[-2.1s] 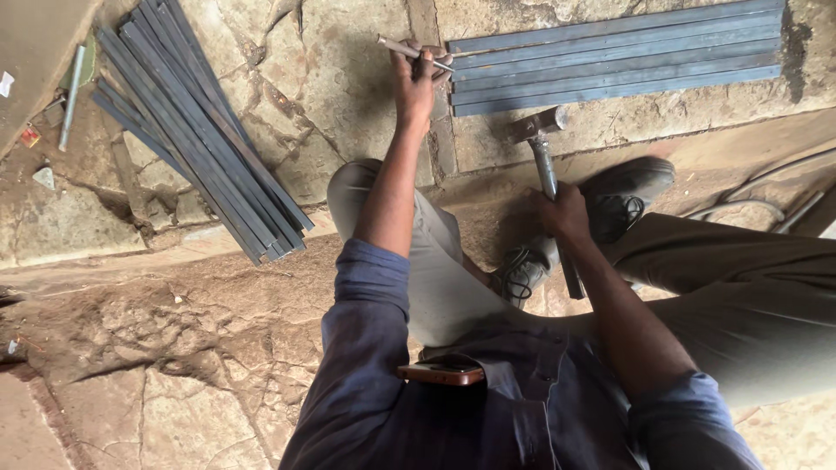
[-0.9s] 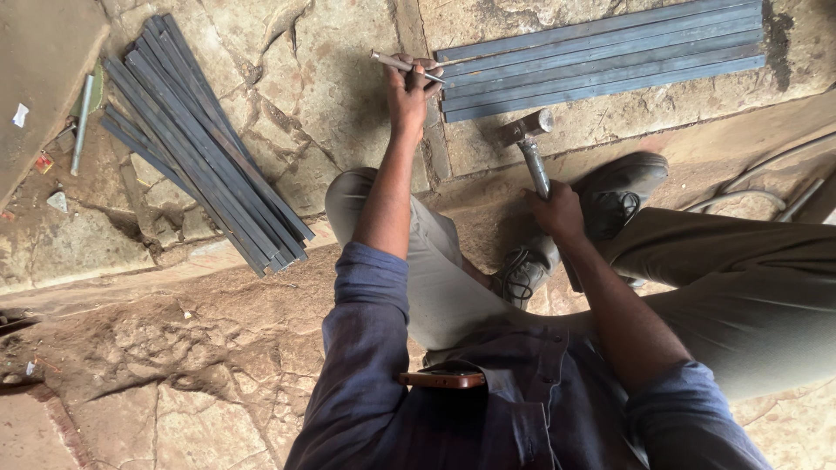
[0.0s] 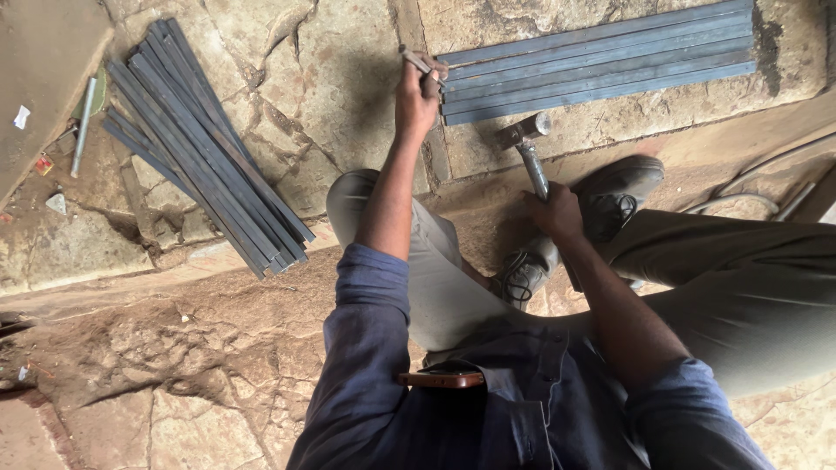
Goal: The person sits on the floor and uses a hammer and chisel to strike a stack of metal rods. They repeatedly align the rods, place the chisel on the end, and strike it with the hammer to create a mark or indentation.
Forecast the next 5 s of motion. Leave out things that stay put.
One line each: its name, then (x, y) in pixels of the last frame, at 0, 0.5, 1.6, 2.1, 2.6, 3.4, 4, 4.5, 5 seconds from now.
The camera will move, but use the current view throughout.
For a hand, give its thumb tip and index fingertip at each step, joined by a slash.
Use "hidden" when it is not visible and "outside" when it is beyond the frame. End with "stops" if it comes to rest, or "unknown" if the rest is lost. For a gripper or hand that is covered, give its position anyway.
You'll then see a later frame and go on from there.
steel hammer: (539, 184) (604, 106) (774, 104) (750, 30) (535, 175) (529, 180) (529, 181) (529, 184) (695, 114)
thin steel chisel: (423, 67) (452, 70) (447, 51) (453, 58) (419, 66) (412, 97) (412, 98) (416, 94) (451, 85)
left hand: (434, 68)/(434, 60) (452, 71)/(454, 61) (454, 63)/(454, 53) (458, 63)/(460, 52) (430, 68)/(427, 59) (425, 94)/(416, 87) (422, 97)/(415, 89) (430, 95)/(423, 86) (457, 81)/(458, 71)
right hand: (525, 193)/(537, 199) (590, 129)/(584, 142) (713, 120)/(802, 104) (638, 85)/(646, 79) (518, 187)/(527, 197) (507, 191)/(517, 206) (508, 191)/(517, 207) (508, 192)/(517, 210) (626, 140)/(619, 144)

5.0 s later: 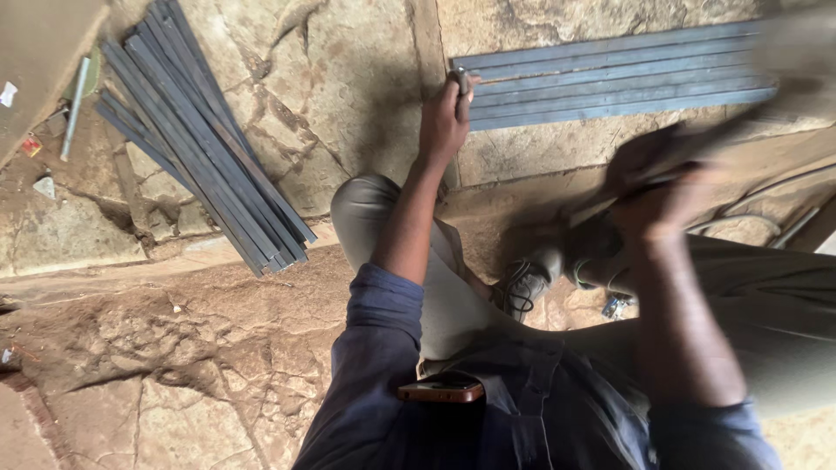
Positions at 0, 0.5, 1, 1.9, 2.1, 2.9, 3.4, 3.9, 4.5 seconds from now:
steel hammer: (705, 141) (551, 141) (561, 177) (557, 180) (557, 179) (751, 139) (537, 174) (555, 178) (556, 177)
thin steel chisel: (462, 93) (457, 91) (421, 97) (421, 93) (423, 93) (458, 86) (426, 86) (425, 92) (427, 93)
left hand: (469, 89)/(471, 79) (464, 91)/(464, 86) (431, 95)/(424, 89) (436, 91)/(425, 83) (436, 90)/(426, 83) (464, 88)/(465, 83) (438, 84)/(433, 78) (440, 91)/(432, 84) (440, 93)/(433, 85)
right hand: (636, 161)/(628, 164) (529, 166)/(542, 173) (539, 190)/(549, 204) (536, 192)/(549, 206) (537, 192)/(549, 206) (703, 132)/(664, 132) (522, 189)/(534, 199) (534, 186)/(542, 201) (533, 186)/(543, 201)

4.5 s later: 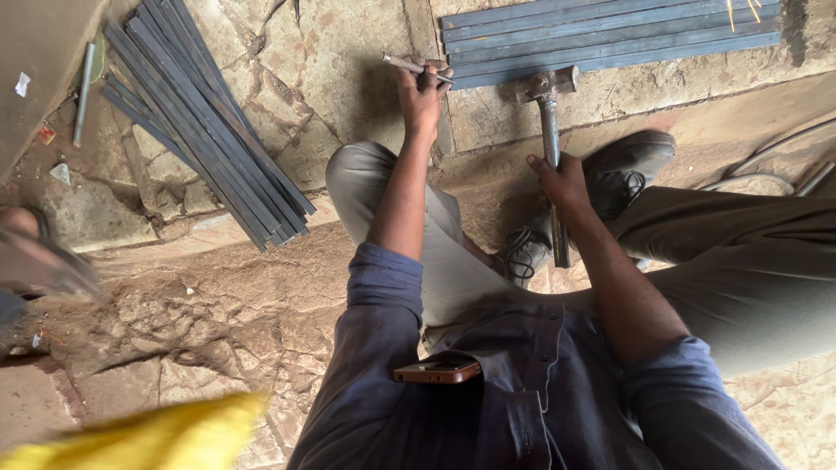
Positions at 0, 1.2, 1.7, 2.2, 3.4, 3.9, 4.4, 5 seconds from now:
steel hammer: (551, 146) (715, 66) (530, 129) (517, 194) stops
thin steel chisel: (418, 69) (446, 67) (433, 66) (384, 55) (419, 75) (376, 49) stops
bunch of flat blue-gray metal bars: (611, 35) (611, 35) (611, 35) (611, 35) (611, 35) (624, 32) (631, 23) (628, 30)
left hand: (431, 69)/(424, 61) (451, 72)/(454, 59) (443, 72)/(439, 63) (389, 67)/(382, 55) (416, 78)/(407, 56) (478, 103)/(471, 16) (475, 102)/(465, 25) (473, 108)/(470, 54)
right hand: (530, 158)/(541, 173) (700, 71)/(666, 69) (513, 163)/(526, 168) (502, 211)/(514, 225) (545, 170)/(527, 189) (641, 76)/(589, 81) (643, 78)/(584, 73) (636, 74)/(584, 70)

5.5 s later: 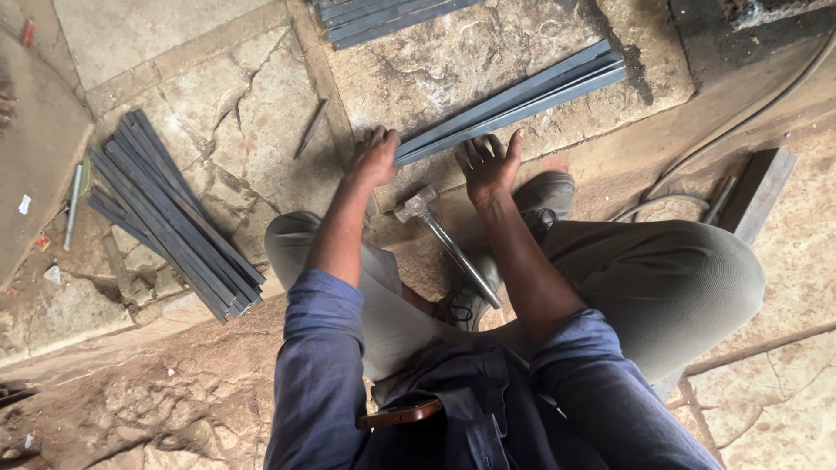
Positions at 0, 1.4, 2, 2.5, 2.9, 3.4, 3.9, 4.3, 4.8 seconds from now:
bunch of flat blue-gray metal bars: (506, 108) (485, 53) outside hidden hidden hidden hidden hidden hidden
bunch of flat blue-gray metal bars: hidden hidden hidden hidden hidden (185, 256) (174, 254) (164, 236) (271, 195)
left hand: (395, 171)/(391, 138) (375, 129)/(379, 99) (294, 151)/(273, 136) (222, 291)/(194, 314) (214, 289)/(220, 296) (221, 286)/(205, 305) (212, 279)/(214, 278) (203, 229)/(214, 224) (367, 183)/(362, 176)
right hand: (522, 136)/(488, 134) (512, 48)/(490, 52) (480, 71)/(462, 77) (476, 100)/(457, 108) (485, 122)/(465, 127) (482, 126)/(462, 133) (480, 128)/(460, 133) (388, 147)/(377, 145) (322, 207)/(325, 181)

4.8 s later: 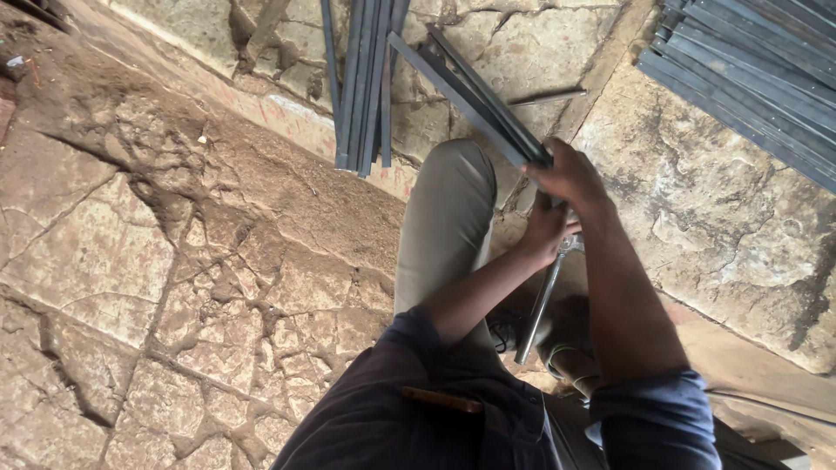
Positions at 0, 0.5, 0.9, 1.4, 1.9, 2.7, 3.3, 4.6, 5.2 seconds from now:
bunch of flat blue-gray metal bars: (491, 115) (498, 140) (491, 136) (495, 134) (490, 128) (634, 214) (695, 243) (705, 237) (695, 241)
single flat blue-gray metal bar: hidden hidden hidden hidden hidden (489, 116) (503, 119) (500, 131) (500, 131)
left hand: (574, 189)/(565, 178) (560, 214)/(562, 212) (547, 213)/(549, 214) (545, 215)/(553, 216) (567, 212)/(560, 227) (563, 173)/(557, 187) (576, 180)/(571, 181) (566, 164)/(573, 144) (551, 158)/(570, 145)
right hand: (526, 169)/(543, 152) (540, 183)/(549, 182) (536, 187)/(544, 186) (539, 192)/(547, 179) (528, 197)/(534, 182) (703, 273)/(699, 256) (766, 311)/(767, 287) (739, 256)/(770, 235) (702, 247)/(746, 235)

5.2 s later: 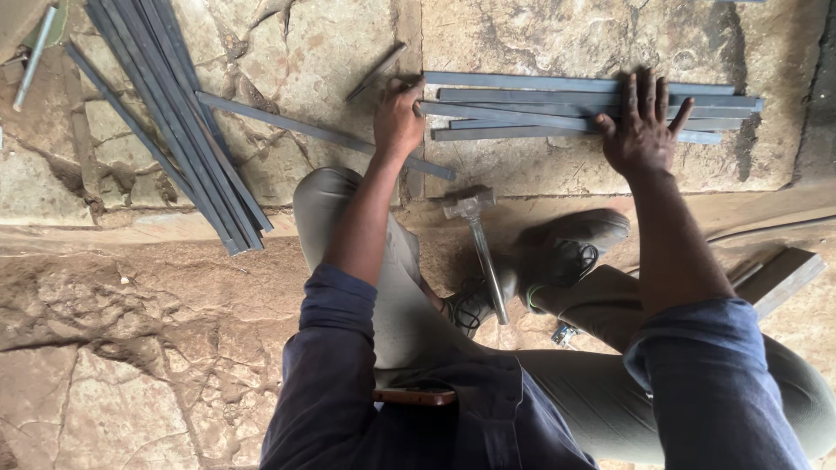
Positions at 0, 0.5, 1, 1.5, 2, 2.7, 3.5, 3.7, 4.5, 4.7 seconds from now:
left hand: (414, 106)/(422, 82) (415, 112)/(431, 83) (428, 122)/(427, 105) (433, 130)/(430, 113) (435, 119)/(432, 102) (435, 106)/(432, 102) (435, 110)/(427, 99) (435, 98)/(429, 89) (449, 125)/(438, 114) (443, 116)/(425, 102)
right hand: (594, 113)/(634, 72) (580, 110)/(629, 67) (579, 115)/(624, 69) (585, 137)/(609, 96) (584, 122)/(613, 92) (586, 131)/(613, 94) (581, 135)/(622, 96) (574, 129)/(619, 91) (564, 145)/(596, 105) (561, 143)/(595, 101)

